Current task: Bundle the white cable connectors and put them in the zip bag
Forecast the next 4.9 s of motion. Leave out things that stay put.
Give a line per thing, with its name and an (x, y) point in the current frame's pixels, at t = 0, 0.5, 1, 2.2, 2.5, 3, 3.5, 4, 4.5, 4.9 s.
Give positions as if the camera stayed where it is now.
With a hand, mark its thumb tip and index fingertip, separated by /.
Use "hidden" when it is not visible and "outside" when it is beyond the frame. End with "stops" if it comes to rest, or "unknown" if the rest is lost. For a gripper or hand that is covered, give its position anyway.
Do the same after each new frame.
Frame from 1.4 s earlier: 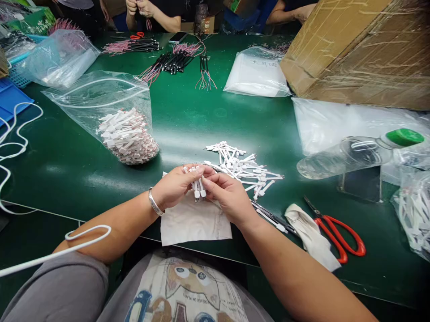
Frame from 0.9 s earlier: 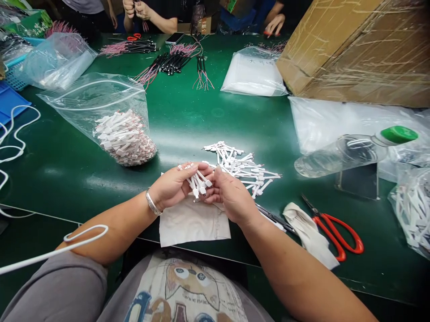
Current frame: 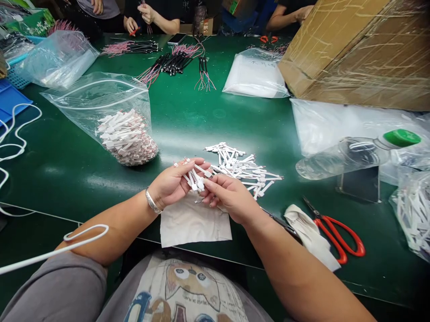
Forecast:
bunch of white cable connectors: (196, 177) (196, 176) (197, 178) (199, 178) (197, 179) (212, 190) (211, 179) (205, 179) (204, 179) (202, 181)
left hand: (193, 162)/(202, 161) (192, 162)/(202, 160) (195, 163)/(206, 162) (197, 165)/(208, 165) (197, 164)/(208, 165) (220, 241)/(221, 162) (213, 183)/(208, 163) (211, 182)/(200, 194) (212, 183)/(204, 197) (213, 181)/(210, 195)
right hand: (204, 180)/(205, 189) (202, 182)/(205, 191) (198, 188)/(199, 194) (193, 196)/(194, 200) (191, 205)/(194, 214) (202, 198)/(191, 200) (201, 193)/(195, 194) (201, 194)/(191, 194) (201, 195)/(191, 198) (198, 196)/(194, 205)

